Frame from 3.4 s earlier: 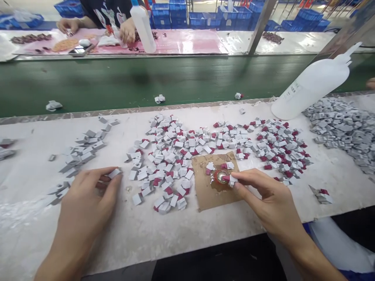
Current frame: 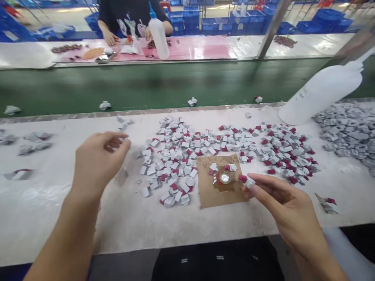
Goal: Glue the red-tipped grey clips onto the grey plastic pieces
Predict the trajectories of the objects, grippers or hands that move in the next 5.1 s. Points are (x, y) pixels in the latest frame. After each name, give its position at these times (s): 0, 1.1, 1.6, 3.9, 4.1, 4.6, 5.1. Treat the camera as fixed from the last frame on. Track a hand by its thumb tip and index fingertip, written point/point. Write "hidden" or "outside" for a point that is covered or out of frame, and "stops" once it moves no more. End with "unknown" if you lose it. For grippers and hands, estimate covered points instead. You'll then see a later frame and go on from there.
red-tipped grey clip: (247, 182) (239, 179) (246, 183) (110, 107) stops
grey plastic piece: hidden hidden (234, 182) (106, 108) stops
red-tipped grey clip: (258, 99) (258, 99) (258, 99) (253, 191) (249, 186) (231, 181) (245, 175)
grey plastic piece: hidden hidden hidden hidden hidden (127, 181) (166, 178)
right hand: (248, 184)/(247, 177) (243, 181)/(241, 174) (250, 184)/(245, 175) (260, 198)/(257, 193) (254, 190)/(250, 184) (239, 185)/(232, 181) (248, 177)/(248, 171)

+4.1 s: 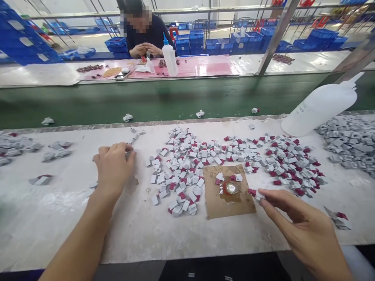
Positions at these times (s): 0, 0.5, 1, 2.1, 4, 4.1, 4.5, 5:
red-tipped grey clip: (255, 194) (238, 189) (251, 183) (227, 182) (199, 117) stops
grey plastic piece: hidden (140, 188) (179, 185) (219, 181) (196, 119) stops
red-tipped grey clip: (255, 110) (255, 110) (255, 110) (255, 110) (256, 195) (251, 193) (238, 190) (249, 188)
grey plastic piece: hidden hidden hidden hidden hidden hidden (147, 172) (184, 179)
left hand: (139, 148)/(133, 154) (145, 191)/(143, 185) (180, 190)/(172, 177) (221, 187)/(225, 183) (120, 145)/(111, 148) (124, 145)/(113, 149) (150, 176)/(150, 175) (191, 185)/(189, 176)
right hand: (260, 199)/(256, 193) (245, 194)/(239, 190) (254, 186)/(254, 180) (228, 187)/(221, 182) (262, 205)/(260, 195) (254, 197)/(249, 187) (243, 193)/(239, 188) (250, 191)/(250, 184)

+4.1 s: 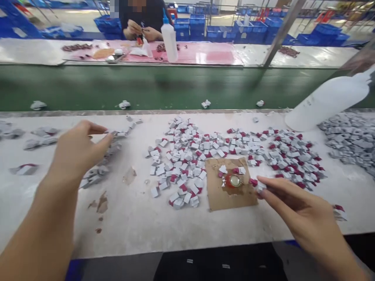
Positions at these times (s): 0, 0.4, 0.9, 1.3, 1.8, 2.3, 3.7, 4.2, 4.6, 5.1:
red-tipped grey clip: (257, 185) (243, 182) (257, 180) (264, 185) (256, 189) (204, 131) (223, 102) stops
grey plastic piece: hidden (144, 163) (185, 171) (246, 184) (245, 188) (198, 133) (219, 104) stops
red-tipped grey clip: (260, 103) (260, 103) (260, 103) (260, 103) (260, 103) (260, 103) (270, 186) (261, 185) (252, 184) (241, 183)
left hand: (118, 133)/(106, 137) (148, 167)/(148, 166) (195, 177)/(193, 167) (259, 189)/(255, 184) (258, 192)/(257, 189) (210, 137)/(206, 130) (213, 119)/(210, 111) (109, 176)/(96, 166) (108, 171)/(108, 169) (142, 184)/(148, 178)
right hand: (259, 189)/(254, 179) (247, 185)/(242, 180) (257, 183)/(256, 176) (266, 186)/(260, 177) (254, 189)/(252, 181) (223, 121)/(213, 111) (265, 190)/(263, 191) unknown

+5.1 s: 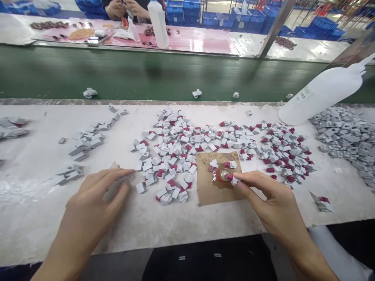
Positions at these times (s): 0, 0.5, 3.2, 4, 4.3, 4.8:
red-tipped grey clip: (231, 179) (250, 171) (176, 93) stops
grey plastic piece: (130, 174) (162, 168) (172, 95) stops
red-tipped grey clip: (236, 95) (236, 95) (255, 183) (232, 181) (246, 170) (245, 171)
grey plastic piece: hidden hidden hidden (124, 180) (133, 175) (226, 171)
left hand: (126, 180)/(133, 174) (164, 177)/(163, 164) (112, 113)/(112, 112) (128, 179)/(128, 179) (136, 176)/(129, 175) (233, 175)/(235, 169)
right hand: (238, 181)/(229, 175) (250, 174)/(248, 167) (256, 192)/(256, 179) (240, 187)/(235, 179) (246, 173)/(245, 164) (242, 175)/(239, 164)

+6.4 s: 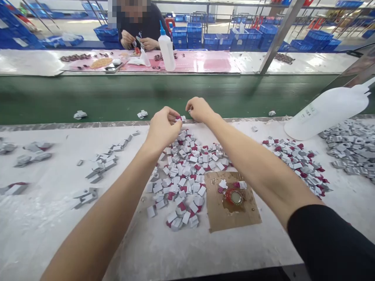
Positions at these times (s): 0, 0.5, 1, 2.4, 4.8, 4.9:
red-tipped grey clip: (182, 119) (201, 111) (133, 123) stops
grey plastic piece: (178, 120) (156, 122) (129, 125) stops
red-tipped grey clip: (189, 108) (213, 140) (265, 207) (282, 208) (206, 117) (206, 117)
grey plastic piece: hidden hidden hidden (239, 197) (202, 118) (202, 118)
red-tipped grey clip: (272, 113) (272, 113) (272, 113) (272, 113) hidden (258, 203)
grey plastic piece: hidden hidden hidden hidden (130, 161) (131, 176)
left hand: (182, 121)/(182, 118) (206, 115)/(204, 110) (137, 135)/(140, 133) (241, 196)/(240, 189) (135, 162)/(138, 159) (134, 178)/(136, 173)

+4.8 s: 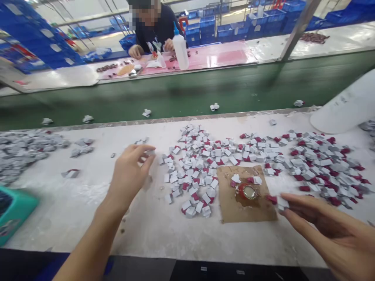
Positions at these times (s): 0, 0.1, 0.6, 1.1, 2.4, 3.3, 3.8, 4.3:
red-tipped grey clip: hidden (272, 198) (261, 196) (265, 199) (288, 193) (239, 103) (222, 108) (222, 108)
grey plastic piece: (149, 153) (151, 167) (155, 190) (155, 200) (263, 187) (229, 128) (219, 110) (219, 110)
red-tipped grey clip: (299, 103) (299, 103) (299, 103) (299, 103) (299, 103) hidden hidden (268, 196)
left hand: (154, 155)/(155, 151) (153, 168)/(154, 164) (157, 191)/(151, 187) (159, 201)/(156, 198) (251, 185)/(251, 181) (236, 110)/(231, 107) (146, 166)/(149, 158) (155, 179)/(160, 172)

